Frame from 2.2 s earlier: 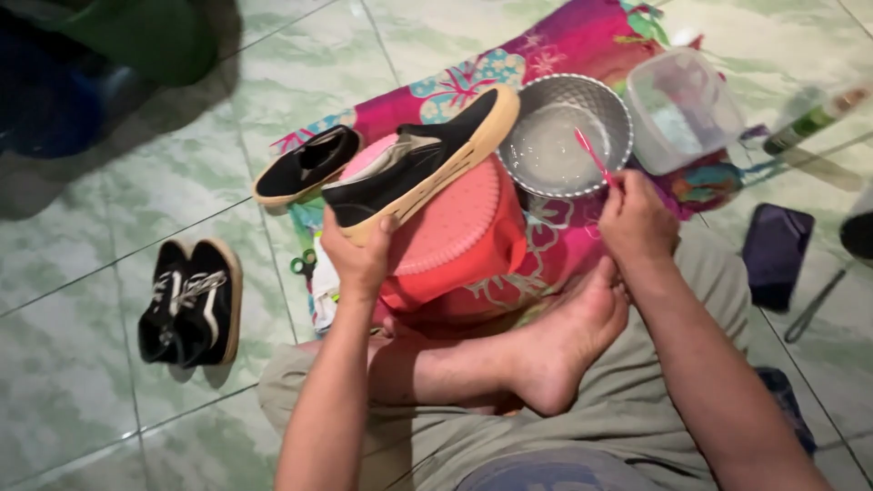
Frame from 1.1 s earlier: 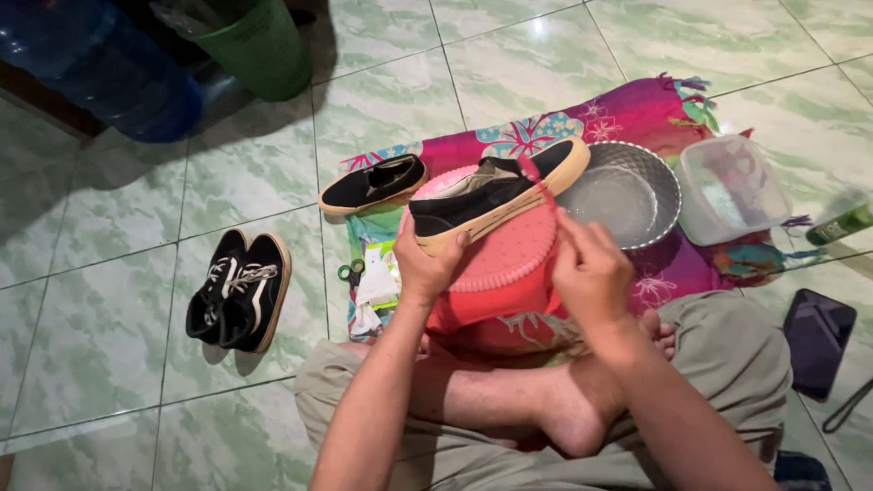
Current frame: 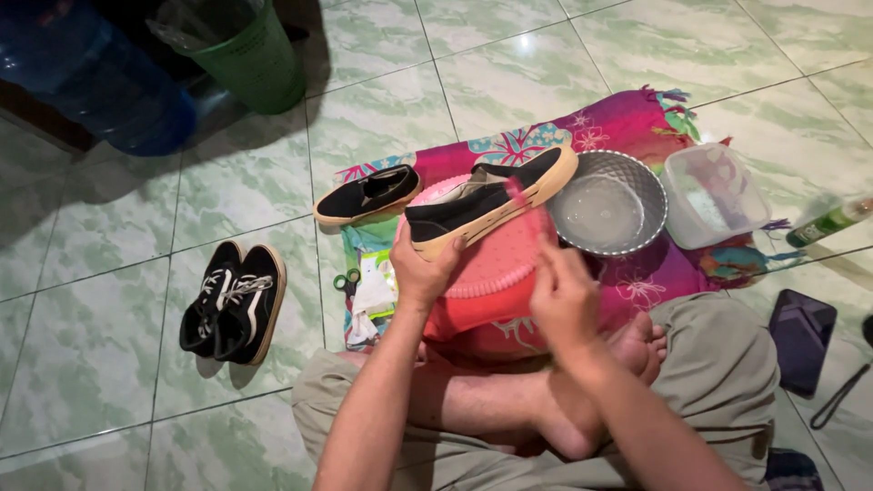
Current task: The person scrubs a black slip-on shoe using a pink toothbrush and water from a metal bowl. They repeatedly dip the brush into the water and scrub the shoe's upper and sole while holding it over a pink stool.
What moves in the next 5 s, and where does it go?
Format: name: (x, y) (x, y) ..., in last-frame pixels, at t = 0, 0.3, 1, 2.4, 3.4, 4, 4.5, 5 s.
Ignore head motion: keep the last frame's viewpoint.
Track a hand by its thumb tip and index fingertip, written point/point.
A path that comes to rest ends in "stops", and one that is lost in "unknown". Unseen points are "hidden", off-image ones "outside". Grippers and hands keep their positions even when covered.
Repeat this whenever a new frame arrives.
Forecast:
black slip-on shoe: (490, 200) (491, 202) (473, 205) (464, 220) (464, 227) (478, 218) (473, 217) (469, 215)
pink toothbrush: (531, 217) (552, 202) (489, 236) (454, 221) (417, 226) (426, 254) (470, 249) (609, 248)
left hand: (465, 235)/(428, 221) (466, 237)/(429, 222) (459, 244)/(418, 221) (450, 259)/(411, 231) (451, 263)/(413, 235) (454, 268)/(417, 242) (456, 257)/(415, 233) (449, 252)/(412, 235)
right hand: (538, 261)/(531, 244) (568, 237)/(561, 222) (517, 266)/(502, 250) (487, 202)/(470, 213) (452, 212)/(430, 220) (468, 281)/(443, 265) (497, 284)/(480, 266) (621, 263)/(620, 251)

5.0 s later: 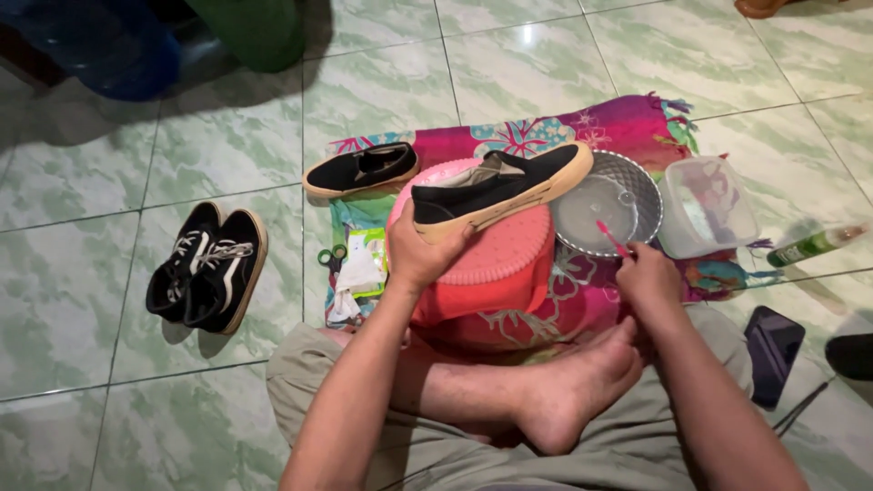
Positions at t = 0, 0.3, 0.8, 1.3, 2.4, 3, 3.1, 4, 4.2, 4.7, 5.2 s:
pink toothbrush: (617, 243) (612, 235) (628, 249) (642, 232) (467, 213) (468, 213) (453, 209) (491, 216) (469, 214) (494, 324) (429, 338)
right hand: (627, 258)/(626, 247) (622, 246)/(617, 241) (637, 264)/(635, 259) (646, 255)/(649, 240) (488, 258)/(479, 236) (489, 255)/(479, 232) (479, 252)/(467, 232) (532, 252)/(508, 235) (506, 246)/(483, 231) (484, 331)/(474, 339) (434, 355)/(439, 366)

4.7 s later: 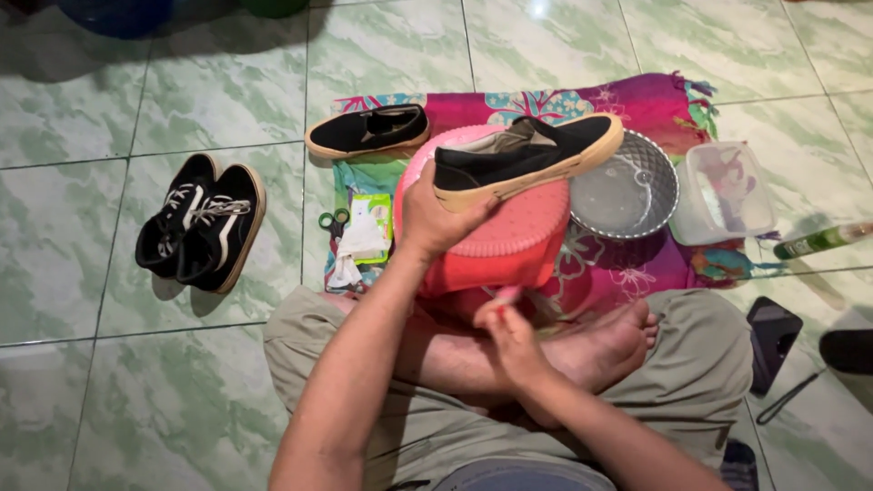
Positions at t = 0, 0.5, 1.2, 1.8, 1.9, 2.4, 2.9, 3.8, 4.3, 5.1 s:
pink toothbrush: (502, 304) (439, 315) (520, 285) (574, 189) (587, 183) (546, 196) (525, 204) (532, 194) (527, 185) (463, 187)
left hand: (501, 199)/(457, 166) (501, 194)/(460, 160) (500, 201)/(459, 167) (505, 208)/(460, 171) (503, 209)/(459, 172) (506, 209)/(460, 172) (509, 211)/(462, 173) (504, 216)/(460, 175) (503, 214)/(459, 176) (490, 208)/(459, 186)
right hand: (492, 311)/(480, 319) (443, 332)/(447, 344) (519, 312)/(515, 315) (592, 225)/(578, 236) (599, 220)/(587, 229) (564, 238)/(555, 211) (543, 245)/(536, 217) (585, 207)/(558, 191) (566, 185)/(550, 179) (499, 231)/(474, 196)

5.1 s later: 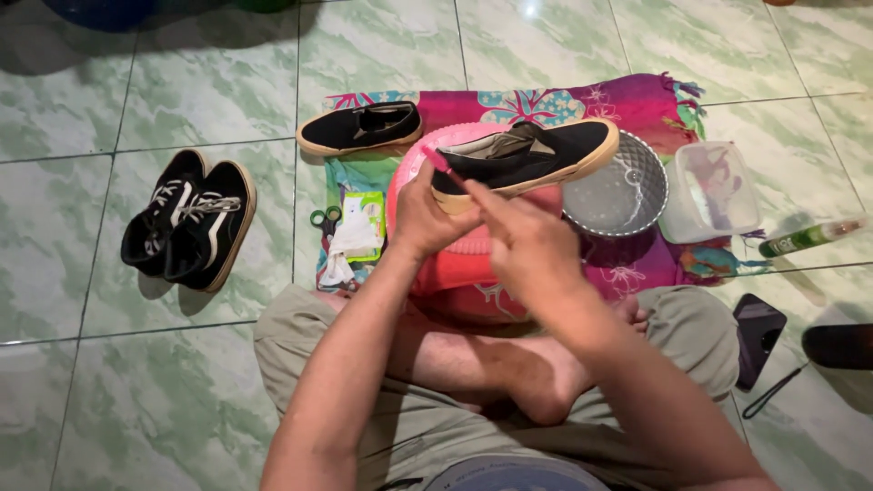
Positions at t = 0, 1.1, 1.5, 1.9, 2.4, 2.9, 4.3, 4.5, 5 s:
black slip-on shoe: (524, 164) (522, 168) (522, 168) (523, 163) (522, 166) (527, 170) (521, 170) (523, 169) (505, 175)
pink toothbrush: (457, 179) (554, 187) (575, 188) (558, 183) (557, 191) (556, 188) (518, 182) (547, 183) (462, 160)
right hand: (492, 223)/(468, 187) (575, 234)/(563, 197) (593, 231)/(581, 201) (589, 233)/(565, 199) (599, 242)/(571, 202) (605, 193)/(570, 183) (550, 172)/(534, 169) (583, 174)/(565, 170) (509, 144)/(479, 154)

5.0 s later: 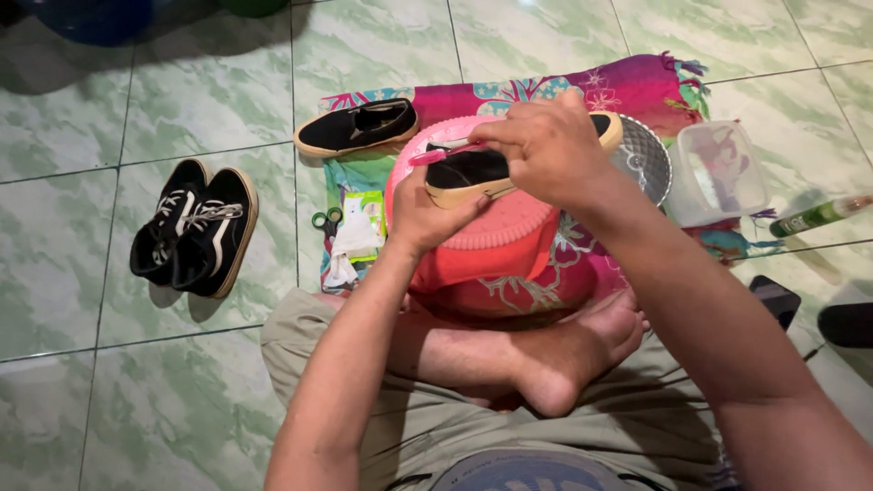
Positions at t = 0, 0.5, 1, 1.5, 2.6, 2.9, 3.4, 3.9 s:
black slip-on shoe: (505, 162) (520, 160) (520, 157) (532, 153) (498, 171) (521, 163) (558, 127) (560, 127)
pink toothbrush: (460, 150) (451, 145) (653, 174) (622, 175) (665, 203) (690, 174) (606, 151) (609, 147)
left hand: (487, 196)/(460, 176) (491, 209)/(450, 175) (491, 198)/(449, 162) (494, 196)/(457, 158) (461, 224)/(424, 169) (487, 215)/(454, 164) (523, 174)/(482, 137) (528, 175)/(483, 139)
right hand: (508, 130)/(478, 143) (483, 140)/(467, 139) (664, 204)/(658, 183) (628, 184)/(632, 184) (693, 229)/(689, 224) (711, 212)/(714, 193) (614, 199)/(615, 163) (622, 197)/(622, 169)

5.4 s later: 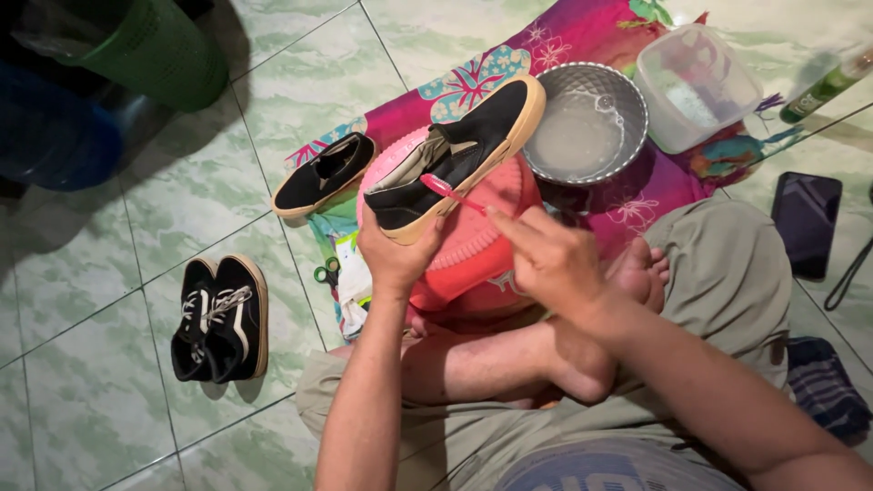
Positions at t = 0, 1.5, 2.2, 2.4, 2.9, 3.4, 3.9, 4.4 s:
black slip-on shoe: (457, 158) (448, 163) (432, 167) (431, 169) (424, 174) (439, 166) stops
pink toothbrush: (465, 200) (503, 167) (458, 200) (492, 179) (451, 206) (399, 221) (390, 227) (391, 225)
left hand: (441, 215)/(388, 195) (437, 215)/(387, 200) (425, 217)/(375, 205) (429, 220)/(378, 207) (422, 225)/(374, 211) (431, 226)/(382, 205) stops
right hand: (522, 234)/(490, 222) (537, 204)/(519, 178) (506, 228)/(479, 213) (541, 187)/(515, 178) (509, 207)/(477, 209) (460, 254)/(421, 240) (435, 254)/(408, 241) (436, 257)/(410, 242)

